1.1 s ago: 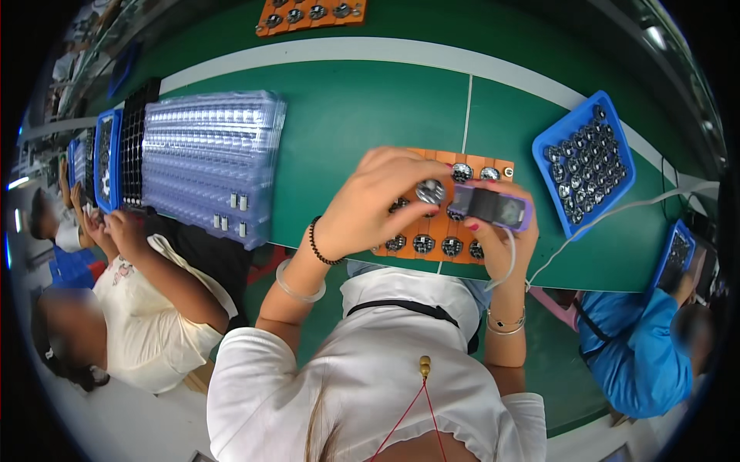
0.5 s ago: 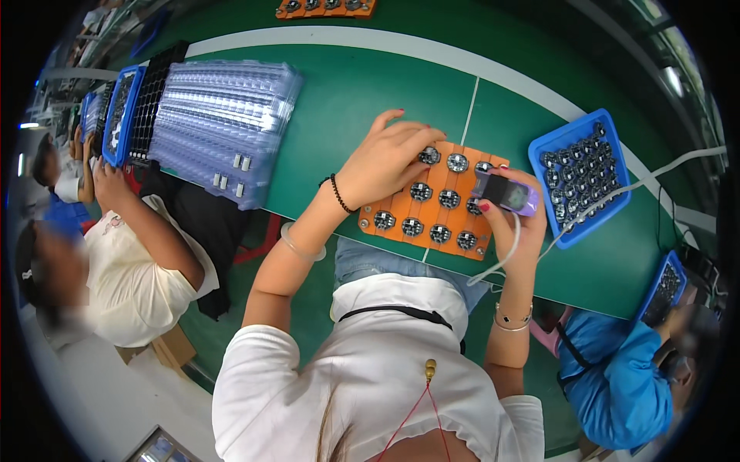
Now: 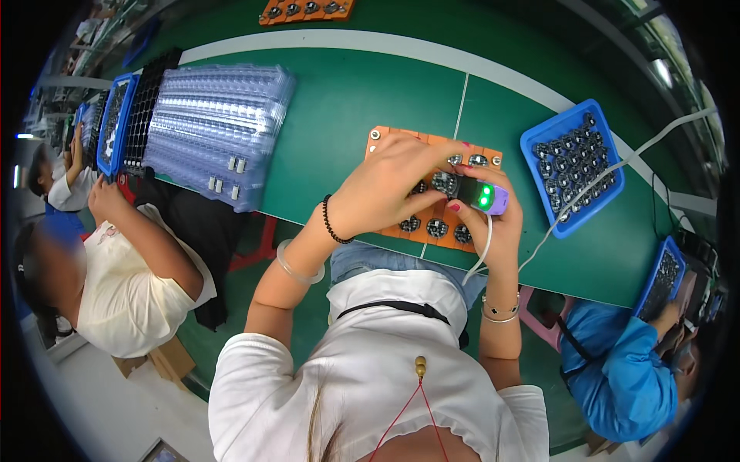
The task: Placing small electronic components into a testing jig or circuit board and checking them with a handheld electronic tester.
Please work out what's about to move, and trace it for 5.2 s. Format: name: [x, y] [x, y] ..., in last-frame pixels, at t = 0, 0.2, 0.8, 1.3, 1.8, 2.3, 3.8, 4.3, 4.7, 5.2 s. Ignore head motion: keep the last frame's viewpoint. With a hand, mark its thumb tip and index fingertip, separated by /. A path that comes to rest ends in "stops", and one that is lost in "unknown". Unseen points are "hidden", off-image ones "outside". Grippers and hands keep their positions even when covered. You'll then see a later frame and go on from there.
purple handheld tester: [481, 195] [505, 195] [494, 192] [529, 193] [526, 190] [520, 188] [496, 207] [501, 209] [527, 212] [495, 218]
small round circuit board: [444, 182] [419, 154] hidden hidden [417, 151] stops
small round circuit board: [454, 158] [454, 158] [464, 176] hidden hidden hidden hidden hidden hidden hidden
small round circuit board: [478, 162] [478, 162] [478, 164] [478, 166] [489, 179] [492, 184] [479, 163] stops
small round circuit board: [444, 195] [444, 195] [444, 195] [444, 195] hidden hidden hidden hidden hidden [467, 205]
left hand: [437, 194]/[461, 147] [416, 166]/[435, 125] [464, 194]/[494, 145] [471, 166]/[500, 134] [474, 185]/[506, 149] [488, 193]/[517, 157] [467, 204]/[489, 173] [472, 215]/[494, 182] [458, 212]/[482, 177] [462, 218]/[485, 182]
right hand: [447, 204]/[466, 171] [477, 199]/[499, 173] [466, 198]/[485, 168] [505, 196]/[528, 174] [502, 193]/[535, 167] [499, 195]/[528, 165] [482, 218]/[498, 185] [483, 219]/[503, 187] [506, 219]/[532, 193] [468, 226]/[493, 195]

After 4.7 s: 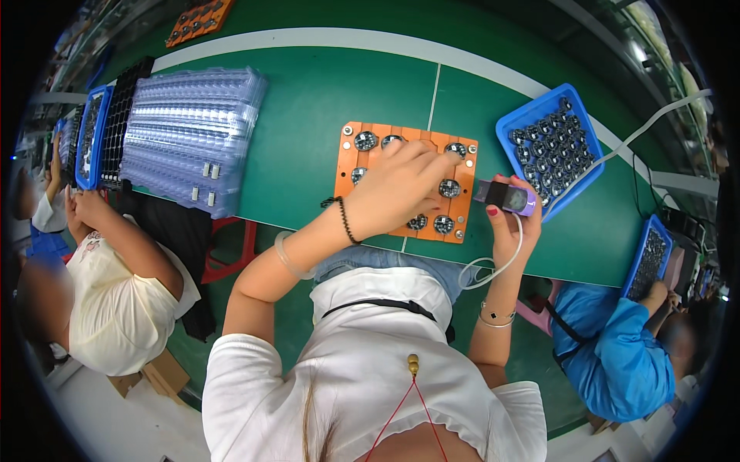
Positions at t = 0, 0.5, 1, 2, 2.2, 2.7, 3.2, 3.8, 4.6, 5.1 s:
purple handheld tester: [508, 198] [475, 205] [506, 203] [480, 199] [474, 203] [437, 210] [462, 205] [418, 236] [443, 235] [484, 223]
small round circuit board: hidden [445, 193] [423, 188] stops
small round circuit board: [360, 176] [360, 176] hidden hidden [362, 176] [397, 197] [362, 175] stops
small round circuit board: [359, 213] [359, 213] [359, 213] [359, 213] [359, 213] [359, 213] [359, 213] [379, 225] hidden hidden
left hand: [437, 202]/[460, 165] [442, 207]/[462, 169] [418, 201]/[428, 185] [388, 195]/[390, 163] [370, 193]/[371, 166] [394, 217]/[395, 182] [361, 197]/[347, 171] [380, 243]/[375, 216] [389, 239]/[393, 212] [388, 228]/[397, 202]
right hand: [487, 206]/[512, 178] [449, 215]/[471, 182] [485, 213]/[513, 183] [457, 214]/[488, 180] [448, 219]/[476, 184] [410, 224]/[429, 186] [441, 220]/[471, 185] [392, 252]/[410, 216] [421, 251]/[438, 216] [464, 238]/[491, 204]

